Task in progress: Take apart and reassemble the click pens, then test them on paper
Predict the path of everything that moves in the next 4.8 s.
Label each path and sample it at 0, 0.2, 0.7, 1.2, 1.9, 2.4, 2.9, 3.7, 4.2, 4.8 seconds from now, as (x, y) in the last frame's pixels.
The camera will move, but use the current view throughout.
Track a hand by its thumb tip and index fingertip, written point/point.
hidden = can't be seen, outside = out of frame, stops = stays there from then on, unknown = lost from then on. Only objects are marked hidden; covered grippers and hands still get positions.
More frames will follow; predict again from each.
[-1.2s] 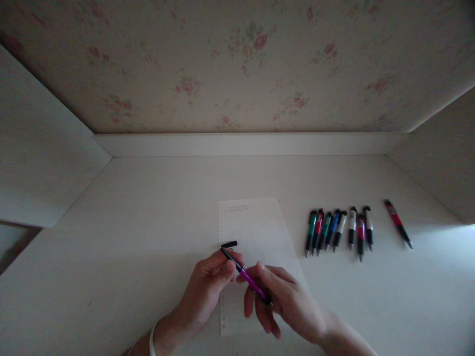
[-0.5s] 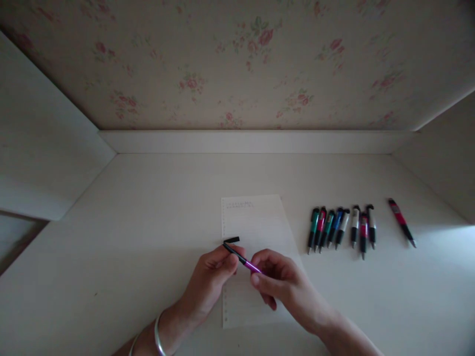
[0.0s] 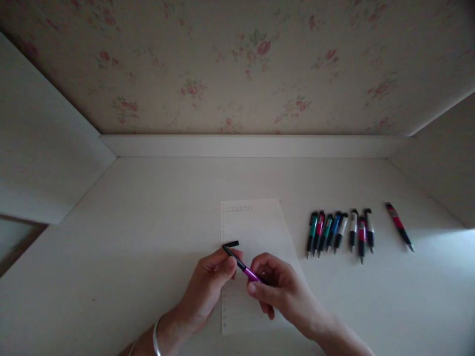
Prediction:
purple pen barrel: (254, 277) (259, 291) (264, 285) (263, 275) (265, 268) hidden hidden (269, 285) (275, 273) (269, 275)
black pen front section: (234, 257) (234, 256) (226, 252) (209, 239) (228, 236) (229, 248) (233, 247) stops
thin ink refill: hidden hidden (246, 266) (244, 261) (250, 256) (256, 246) (257, 243) (242, 266) (255, 247) (253, 247)
left hand: (236, 260)/(242, 261) (235, 259)/(242, 263) (226, 253)/(235, 252) (209, 243)/(218, 239) (224, 243)/(231, 232) (235, 258)/(233, 239) (235, 264)/(237, 246) (231, 258)/(235, 267) (227, 244)/(226, 250) (230, 246)/(230, 248)
right hand: (246, 283)/(249, 276) (251, 265)/(244, 291) (251, 264)/(242, 280) (253, 267)/(250, 281) (256, 259)/(255, 278) (263, 251)/(260, 269) (264, 250)/(262, 267) (248, 276)/(245, 289) (261, 260)/(257, 271) (255, 259)/(254, 259)

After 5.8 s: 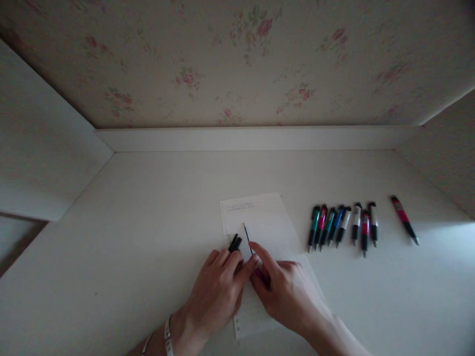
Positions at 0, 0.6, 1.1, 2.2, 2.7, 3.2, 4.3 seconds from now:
purple pen barrel: (262, 274) (267, 263) (263, 265) (253, 256) (251, 251) (264, 239) (264, 240)
left hand: (243, 272)/(257, 258) (240, 269)/(249, 260) (262, 287)/(261, 275) (257, 280)/(259, 262) (259, 283)/(264, 267) (258, 287)/(262, 288) (247, 296)/(256, 300)
right hand: (255, 270)/(247, 244) (256, 257)/(262, 252) (258, 249)/(269, 259) (262, 266)/(246, 255) (263, 269)/(242, 257) (277, 252)/(258, 238) (263, 261)/(270, 283)

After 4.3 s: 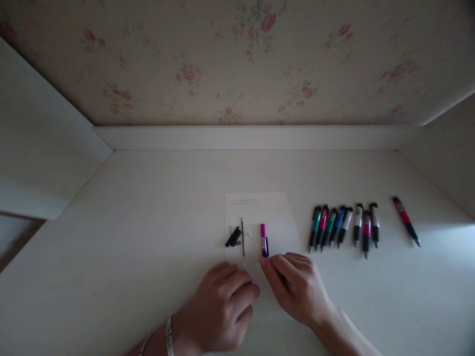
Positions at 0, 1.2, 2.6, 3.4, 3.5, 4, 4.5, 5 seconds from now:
purple pen barrel: (264, 240) (264, 240) (262, 232) (281, 243) (283, 246) (270, 256) (272, 257) (303, 265)
thin ink refill: (243, 239) (243, 239) (242, 239) (247, 242) (250, 244) (249, 245) (248, 245) (251, 253)
left hand: (246, 297)/(256, 301) (258, 296)/(256, 306) (247, 270)/(253, 257) (245, 270)/(253, 265) (245, 270)/(252, 269) (242, 261)/(245, 255) (241, 260)/(243, 257) (235, 259)/(237, 262)
right hand: (263, 262)/(271, 284) (253, 274)/(260, 291) (263, 250)/(257, 232) (280, 245)/(273, 238) (279, 246)/(275, 249) (259, 243)/(254, 240) (259, 244)/(256, 247) (283, 245)/(277, 244)

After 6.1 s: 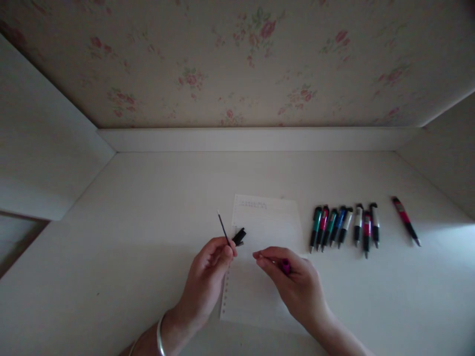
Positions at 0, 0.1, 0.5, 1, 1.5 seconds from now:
purple pen barrel: (285, 267) (281, 266) (279, 269) stops
thin ink refill: (225, 233) (219, 236) (221, 248) (223, 248) (226, 249)
left hand: (232, 246)/(235, 252) (234, 247)/(234, 250) (240, 254)/(238, 251) (241, 255)/(239, 252) (244, 260)/(246, 257)

